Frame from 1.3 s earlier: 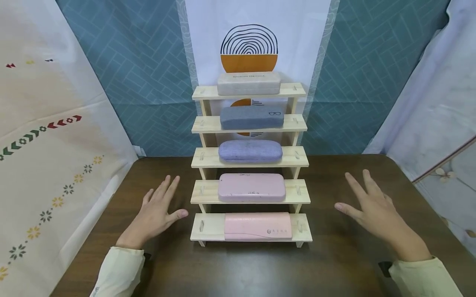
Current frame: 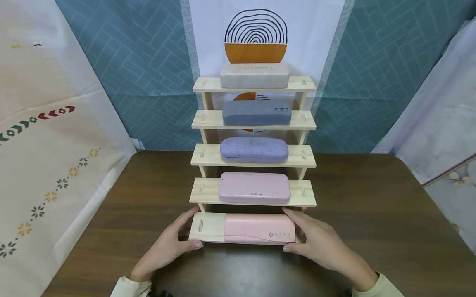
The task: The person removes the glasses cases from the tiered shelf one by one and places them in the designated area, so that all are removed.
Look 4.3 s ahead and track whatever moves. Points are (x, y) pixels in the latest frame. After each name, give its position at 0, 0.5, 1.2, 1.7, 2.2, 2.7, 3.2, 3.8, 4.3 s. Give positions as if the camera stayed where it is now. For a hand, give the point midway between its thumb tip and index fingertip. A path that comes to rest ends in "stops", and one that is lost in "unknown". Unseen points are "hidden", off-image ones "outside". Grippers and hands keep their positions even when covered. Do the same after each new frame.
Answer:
peach-pink flap glasses case: (260, 229) (262, 228) (266, 237) (291, 235) (328, 232) (352, 230) (376, 233) (374, 245) (371, 247)
right hand: (282, 229) (283, 230) (289, 234) (317, 233) (354, 232) (380, 230) (404, 237) (398, 243) (394, 244)

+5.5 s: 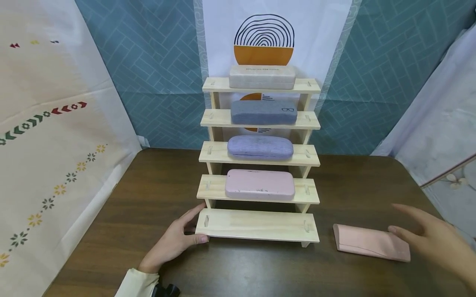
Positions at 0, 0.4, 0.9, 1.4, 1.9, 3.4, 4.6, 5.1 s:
lilac-pink rounded glasses case: (260, 185) (260, 185) (260, 185) (261, 185) (261, 187) (287, 193) (363, 188) (372, 195)
right hand: (388, 218) (336, 198) (289, 185) (282, 188) (282, 190) (307, 188) (379, 187) (386, 193)

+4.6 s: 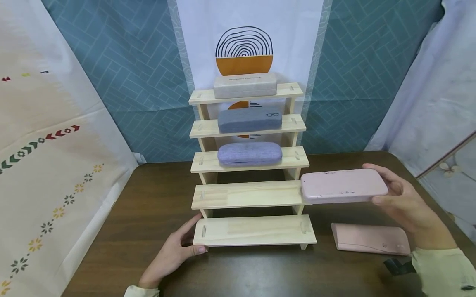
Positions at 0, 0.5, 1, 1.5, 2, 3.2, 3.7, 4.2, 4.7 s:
lilac-pink rounded glasses case: (344, 186) (354, 191) (366, 205) (365, 211) (364, 211) (338, 228) stops
right hand: (367, 182) (375, 188) (384, 199) (378, 202) (374, 209) (354, 173) (289, 152) (266, 152) (270, 152)

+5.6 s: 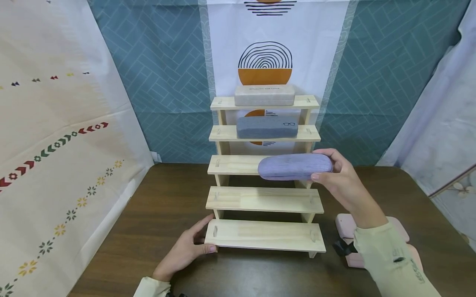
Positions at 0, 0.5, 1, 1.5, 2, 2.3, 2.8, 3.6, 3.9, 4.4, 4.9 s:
purple oval glasses case: (295, 167) (312, 168) (328, 168) (343, 169) (358, 171) (368, 175) (380, 185) (377, 199) (375, 199) (372, 200) (369, 198)
right hand: (311, 165) (329, 166) (345, 169) (359, 173) (374, 176) (384, 180) (392, 188) (384, 200) (382, 200) (382, 202) (377, 203)

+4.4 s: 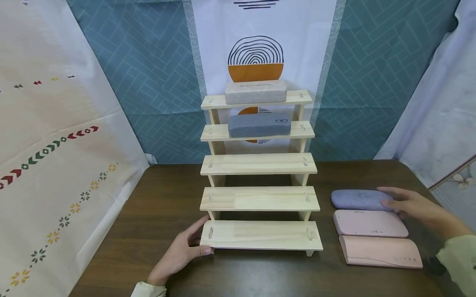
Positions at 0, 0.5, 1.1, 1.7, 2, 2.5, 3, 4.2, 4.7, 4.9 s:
blue-gray glasses case with spectacles logo: (260, 125) (260, 125) (260, 125) (260, 125) (260, 125) (259, 125) (264, 124) (320, 126) (343, 129) (350, 131)
right hand: (380, 197) (375, 198) (379, 177) (325, 127) (299, 116) (277, 119) (280, 120) (340, 124) (364, 128) (371, 131)

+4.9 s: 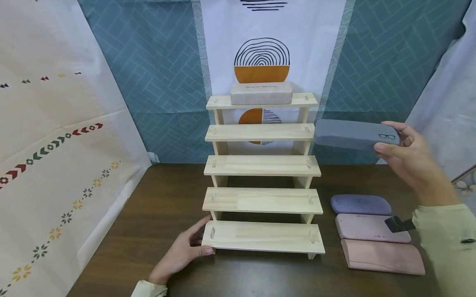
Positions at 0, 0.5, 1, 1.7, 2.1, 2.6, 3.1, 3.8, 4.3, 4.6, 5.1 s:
blue-gray glasses case with spectacles logo: (356, 134) (367, 142) (370, 158) (359, 177) (359, 178) (357, 179) (350, 191) stops
right hand: (377, 135) (386, 143) (385, 160) (370, 179) (372, 182) (374, 187) (376, 180) (342, 104) (288, 86) (278, 91) (276, 98)

